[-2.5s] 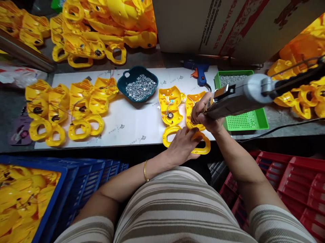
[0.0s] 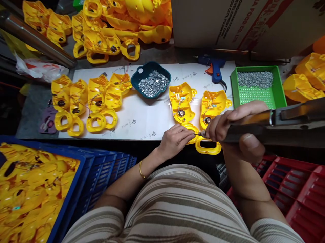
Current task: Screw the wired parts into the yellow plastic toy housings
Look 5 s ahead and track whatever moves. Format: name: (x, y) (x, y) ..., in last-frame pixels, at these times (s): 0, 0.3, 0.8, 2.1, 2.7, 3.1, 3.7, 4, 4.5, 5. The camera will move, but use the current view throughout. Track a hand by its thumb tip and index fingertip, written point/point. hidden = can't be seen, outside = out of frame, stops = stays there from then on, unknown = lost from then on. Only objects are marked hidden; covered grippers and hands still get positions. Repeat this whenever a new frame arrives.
grey electric screwdriver: (272, 126) (272, 126) (270, 98) (253, 86) (262, 112) (264, 116) (263, 114) (267, 110) (260, 114) (257, 112)
yellow plastic toy housing: (182, 110) (182, 110) (182, 109) (188, 114) (185, 114) stops
left hand: (195, 137)/(194, 135) (195, 137)/(195, 136) (194, 142)/(192, 125) (193, 153)/(195, 137) (155, 86)/(156, 87) (157, 90)/(155, 87) (150, 83)/(153, 78) (169, 101)/(170, 96) (188, 131)/(190, 126) (190, 133)/(191, 124)
right hand: (245, 138)/(238, 122) (247, 139)/(238, 121) (227, 107)/(228, 95) (204, 110)/(204, 94) (245, 121)/(239, 104) (246, 124)/(242, 107) (240, 124)/(237, 107) (247, 121)/(241, 103) (238, 127)/(234, 109) (237, 125)/(233, 106)

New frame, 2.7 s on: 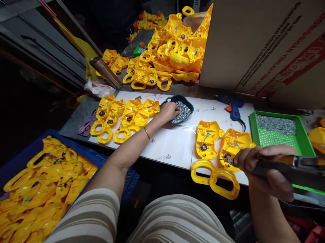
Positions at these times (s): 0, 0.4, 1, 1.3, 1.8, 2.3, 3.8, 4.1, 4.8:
grey electric screwdriver: (292, 170) (294, 173) (292, 171) (299, 170) (296, 175) (292, 171) (278, 150) (271, 145) (259, 142)
left hand: (178, 112)/(179, 113) (179, 115)/(178, 112) (176, 110)/(179, 107) (191, 130)/(193, 125) (205, 162)/(207, 158) (207, 165)/(208, 156) (209, 162)/(198, 136) (208, 161)/(199, 136) (204, 158)/(201, 141)
right hand: (273, 174)/(266, 155) (273, 177)/(269, 159) (268, 176)/(264, 158) (277, 176)/(269, 157) (269, 183)/(265, 165) (268, 179)/(262, 159) (235, 156)/(233, 140) (227, 149)/(220, 135) (212, 150)/(213, 145)

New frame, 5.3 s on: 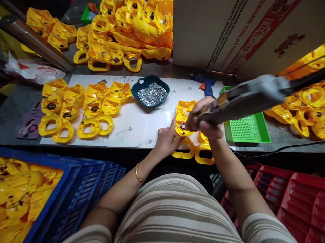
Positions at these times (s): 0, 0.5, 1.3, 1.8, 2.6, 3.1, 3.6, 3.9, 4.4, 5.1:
grey electric screwdriver: (239, 101) outside (292, 130) stops
blue hot glue gun: (206, 82) (206, 82) (206, 82) (206, 82) (232, 149) (226, 152) stops
yellow plastic toy housing: (183, 125) (184, 122) (170, 114) (167, 112) stops
yellow plastic toy housing: (205, 138) (211, 130) (182, 137) (170, 135) (171, 137) (170, 136) stops
left hand: (183, 136)/(180, 121) (193, 167)/(203, 151) (154, 140)/(159, 142) (140, 135)/(153, 135) (193, 150)/(191, 120) stops
right hand: (202, 124)/(198, 112) (280, 130)/(286, 124) (219, 104)/(217, 95) (204, 90)/(208, 90) (218, 159)/(218, 151) (220, 163)/(213, 159) (218, 160)/(212, 159) (217, 161)/(212, 161) (217, 162)/(213, 166) (217, 163)/(218, 174)

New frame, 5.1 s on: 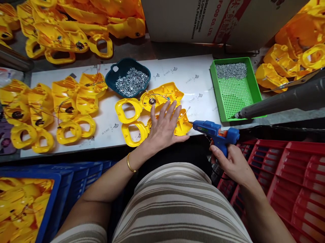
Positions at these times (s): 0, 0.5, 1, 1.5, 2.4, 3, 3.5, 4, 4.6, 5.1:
blue hot glue gun: (217, 134) (227, 129) (208, 94) (203, 94) (203, 96) (207, 73) (194, 59) stops
left hand: (187, 136)/(181, 107) (188, 137)/(180, 106) (180, 108)/(168, 83) (181, 108)/(169, 83) (181, 107)/(170, 83) (180, 108)/(165, 77) (179, 110)/(166, 81) (165, 125)/(151, 106) (177, 130)/(171, 113) (182, 119)/(182, 120)
right hand: (210, 147)/(213, 157) (223, 142)/(213, 145) (202, 106)/(200, 109) (198, 105)/(198, 111) (196, 105)/(200, 113) (204, 79)/(198, 89) (190, 54)/(194, 68) (180, 92)/(177, 92) (189, 110)/(184, 109) (194, 119)/(189, 116)

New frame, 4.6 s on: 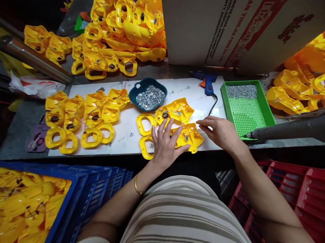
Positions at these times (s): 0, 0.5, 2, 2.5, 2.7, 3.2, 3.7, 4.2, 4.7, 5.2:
yellow plastic toy housing: (174, 140) (174, 140) (172, 148) (171, 144) (172, 143) (169, 142) stops
left hand: (188, 144)/(183, 127) (195, 134)/(194, 134) (192, 145)/(193, 145) (194, 142)/(193, 129) (193, 140)/(191, 126) (169, 137)/(167, 134) (182, 105)/(183, 103) (188, 107)/(186, 109) (189, 109)/(187, 112) (188, 110)/(187, 112)
right hand: (202, 126)/(196, 124) (207, 135)/(201, 131) (196, 143)/(192, 140) (194, 141)/(191, 138) (192, 135)/(193, 132) (160, 109)/(161, 111) (189, 101)/(189, 103) (197, 102)/(193, 103) (195, 108)/(188, 109) (191, 107)/(187, 112)

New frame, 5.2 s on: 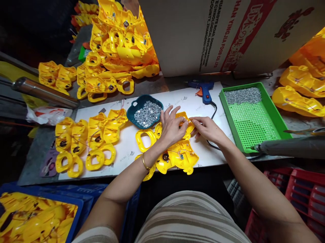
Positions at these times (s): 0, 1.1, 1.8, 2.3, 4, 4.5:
yellow plastic toy housing: (168, 130) (166, 127) (161, 156) (157, 133) hidden hidden
yellow plastic toy housing: (168, 157) (168, 157) (164, 167) (158, 141) hidden hidden
left hand: (188, 123)/(186, 125) (187, 119)/(185, 110) (151, 169)/(151, 148) (155, 153)/(154, 146) (108, 162)/(106, 156) (121, 162)/(113, 157)
right hand: (190, 121)/(187, 125) (184, 117)/(183, 115) (180, 142)/(175, 137) (187, 142)/(183, 145) unknown

